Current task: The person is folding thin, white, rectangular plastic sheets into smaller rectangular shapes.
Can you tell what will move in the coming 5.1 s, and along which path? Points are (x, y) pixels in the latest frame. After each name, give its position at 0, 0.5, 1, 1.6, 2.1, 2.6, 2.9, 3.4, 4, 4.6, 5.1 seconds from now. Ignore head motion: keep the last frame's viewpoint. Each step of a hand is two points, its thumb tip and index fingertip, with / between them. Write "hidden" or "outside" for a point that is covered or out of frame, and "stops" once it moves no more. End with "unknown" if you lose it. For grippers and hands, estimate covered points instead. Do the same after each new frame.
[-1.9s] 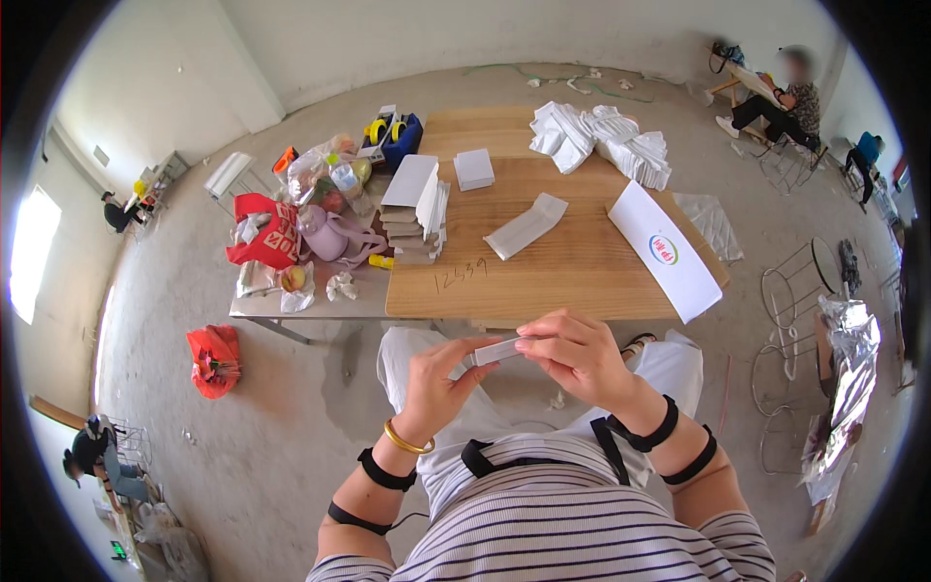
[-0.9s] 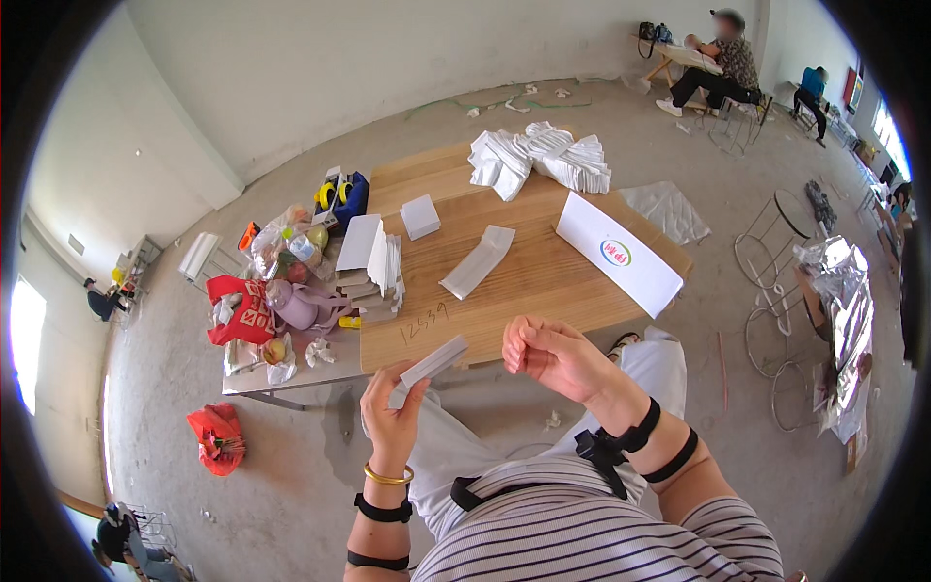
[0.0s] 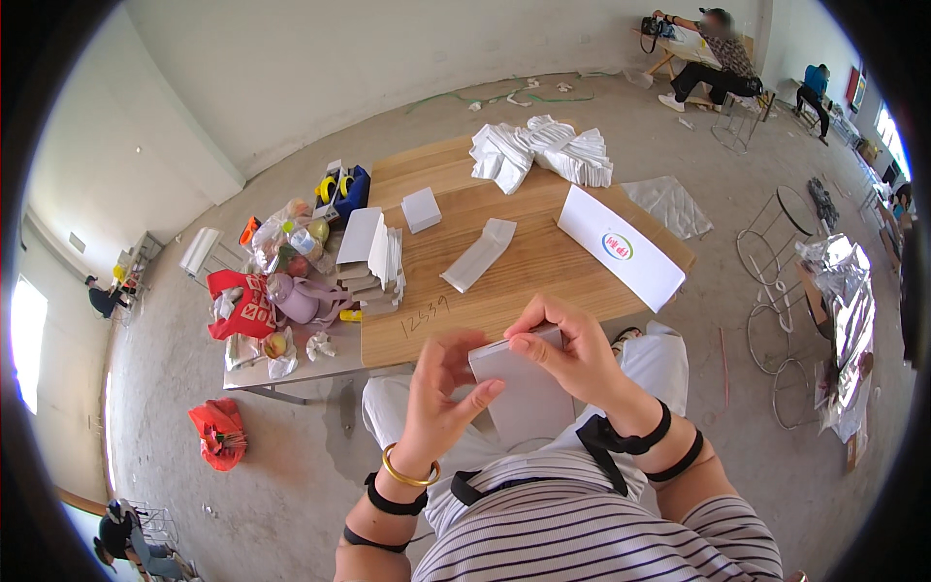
small white cardboard box: (524, 387) (531, 402) (532, 404) (533, 402) (542, 401) (550, 401) (539, 379) (519, 371) (516, 335) (522, 325) (499, 335)
left hand: (500, 377)/(488, 357) (497, 365)/(494, 355) (500, 366)/(497, 360) (497, 365)/(498, 358) (438, 340)/(432, 337) (487, 388)/(482, 386) (488, 381)/(524, 362) (492, 383)/(527, 350) (524, 388)/(491, 311) (474, 361)/(456, 340) (458, 351)/(446, 342)
right hand: (511, 345)/(515, 342) (509, 351)/(514, 352) (512, 354)/(519, 352) (515, 353)/(525, 350) (538, 344)/(542, 350) (552, 323)/(549, 335) (542, 307)/(532, 320) (536, 324)/(528, 309) (550, 307)/(535, 285) (553, 322)/(535, 304) (518, 340)/(514, 323)

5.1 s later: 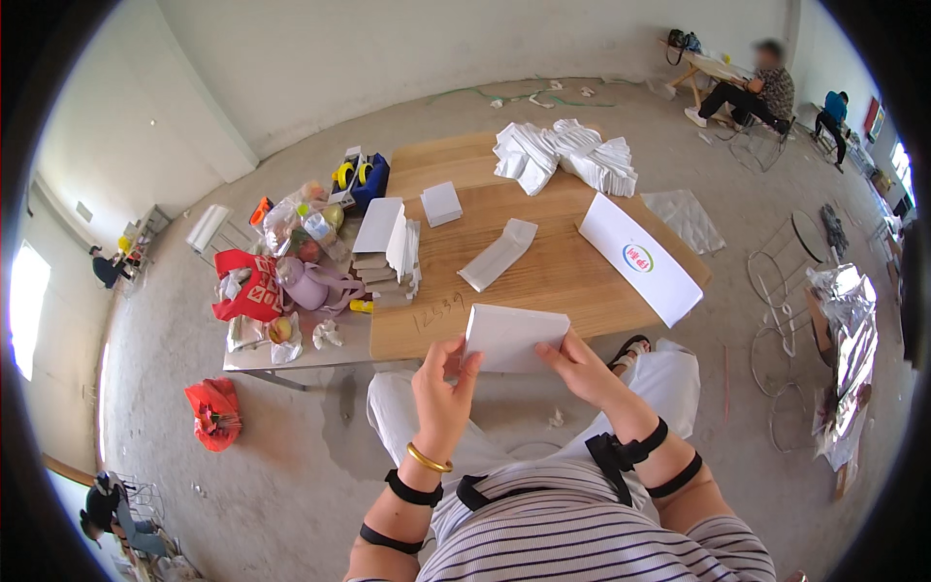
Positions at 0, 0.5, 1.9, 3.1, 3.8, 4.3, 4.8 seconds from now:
small white cardboard box: (515, 339) (496, 315) (440, 201) stops
long white plastic sheet: (499, 256) (499, 256) (499, 256) (510, 250) (486, 297) (525, 293) (523, 297)
left hand: (477, 353)/(465, 343) (448, 322)/(450, 315) (388, 242)/(357, 214) (473, 324)/(458, 305) (458, 333)/(453, 323) (484, 308)/(471, 284) (500, 326)/(489, 301)
right hand: (537, 346)/(533, 328) (527, 315)/(523, 316) (507, 219)/(506, 218) (510, 322)/(503, 287) (521, 271)/(527, 266) (571, 257)/(579, 247) (518, 177)/(520, 169)

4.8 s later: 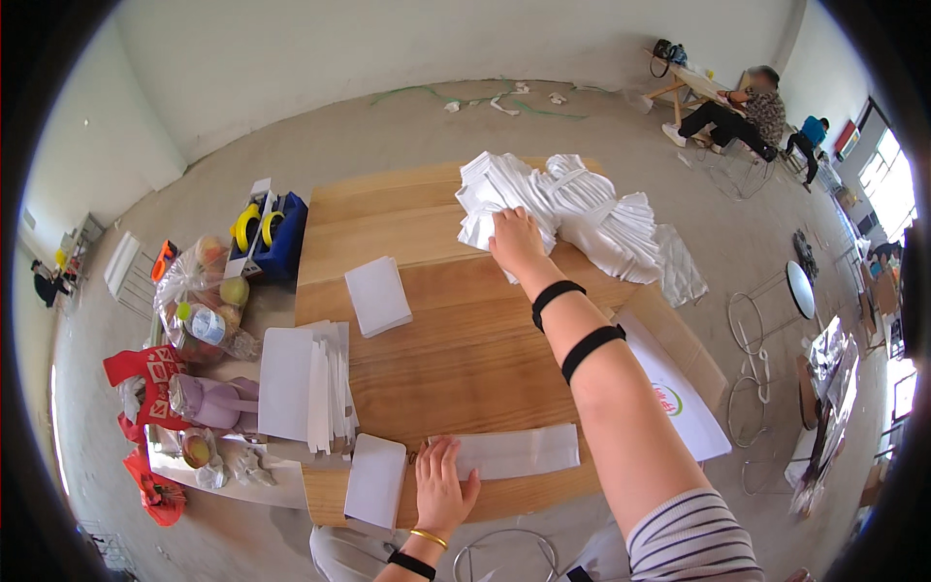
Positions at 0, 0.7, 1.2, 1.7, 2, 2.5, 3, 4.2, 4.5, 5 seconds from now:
stack of white plastic sheets: hidden hidden hidden hidden (498, 205) (490, 223) (485, 359) (487, 339) (480, 338) (482, 345)
right hand: (494, 239)/(496, 225) (531, 263)/(525, 260) (520, 246)/(540, 219) (519, 234)/(517, 224) (509, 241)/(511, 219) (517, 243)/(531, 225) (545, 349)/(542, 326) (542, 349)/(556, 318) (546, 307)/(569, 279) (523, 322)/(544, 296)

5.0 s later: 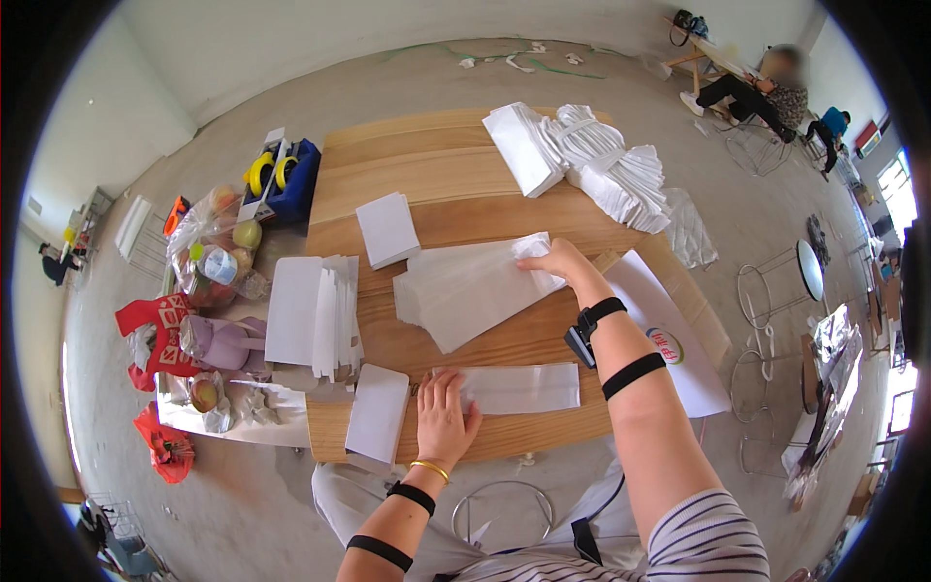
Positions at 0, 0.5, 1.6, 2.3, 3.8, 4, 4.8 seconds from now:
stack of white plastic sheets: (477, 290) (465, 290) (440, 314) (465, 305) stops
left hand: (472, 404)/(462, 377) (468, 405)/(456, 378) (473, 404)/(461, 377) (470, 349)/(446, 308) (460, 312)/(460, 302) (449, 313)/(451, 301) (455, 309)/(427, 286)
right hand: (518, 267)/(540, 244) (520, 264)/(525, 252) (445, 285)/(436, 270) (481, 325)/(500, 290) (478, 370)/(474, 338) (495, 337)/(501, 307) (495, 337)/(504, 298)

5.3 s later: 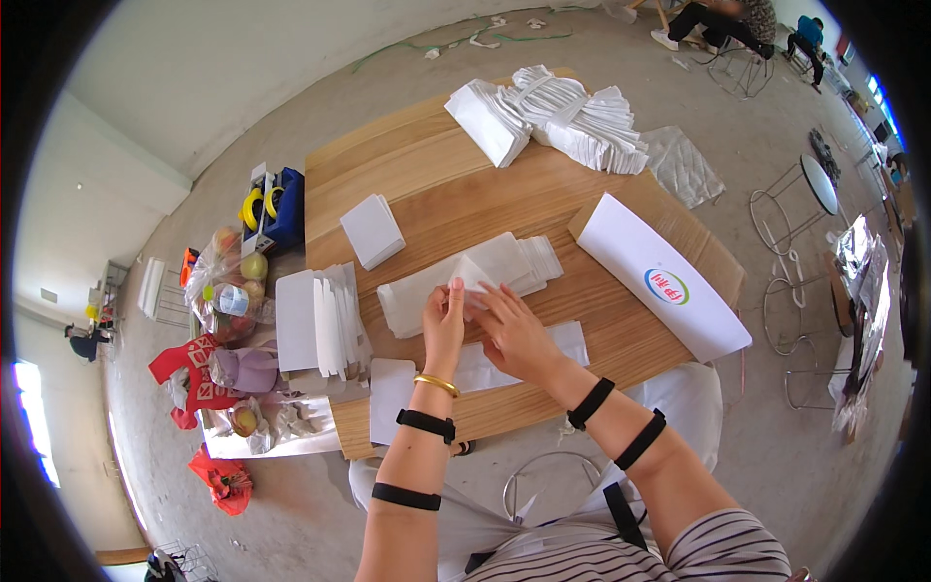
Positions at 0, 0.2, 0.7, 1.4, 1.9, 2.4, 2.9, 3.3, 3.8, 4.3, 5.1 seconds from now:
left hand: (460, 284)/(463, 288) (459, 284)/(461, 291) (453, 288)/(449, 286) (457, 283)/(458, 291) (452, 276)/(445, 283) (449, 309)/(425, 289) (370, 467)/(357, 455) (365, 507)/(362, 496) (366, 516)/(368, 504) (427, 416)/(422, 400) (498, 398)/(489, 373)
right hand: (491, 333)/(476, 299) (489, 341)/(472, 312) (499, 307)/(508, 266) (493, 328)/(486, 301) (479, 344)/(464, 319) (555, 311)/(554, 308) (616, 342)/(613, 338) (628, 379)/(630, 370) (642, 388)/(659, 386) (608, 382)/(610, 387) (596, 378)/(605, 380)

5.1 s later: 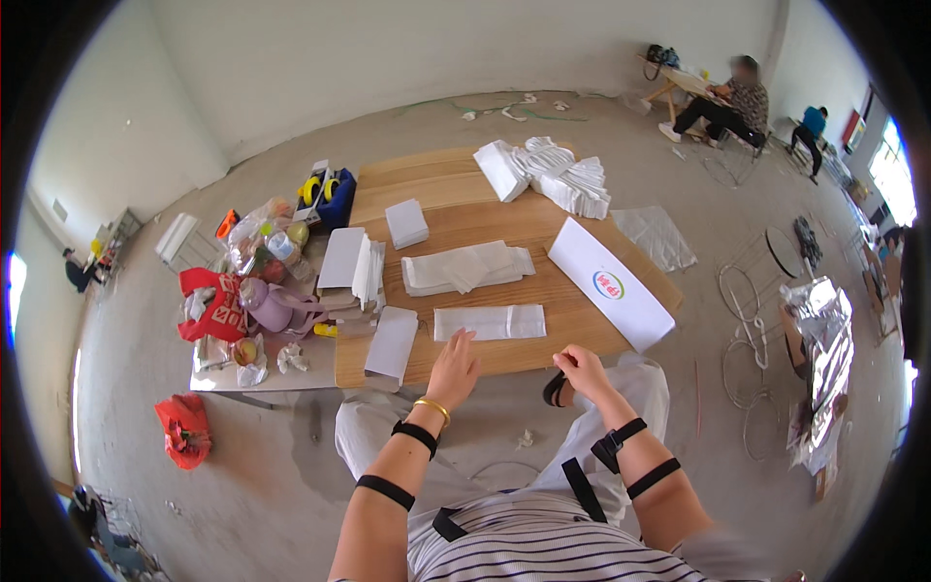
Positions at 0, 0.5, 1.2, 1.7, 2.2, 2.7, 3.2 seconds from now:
left hand: (474, 359)/(471, 336) (454, 302)/(446, 298) (461, 291)/(444, 289) (466, 285)/(465, 275) (463, 286)/(466, 268) (467, 275)/(461, 283) (462, 285)/(452, 296)
right hand: (553, 355)/(561, 362) (545, 343)/(547, 346) (519, 314)/(521, 304) (492, 287)/(498, 264) (486, 292)/(498, 268) (477, 321)/(470, 294) (488, 288)/(495, 263)

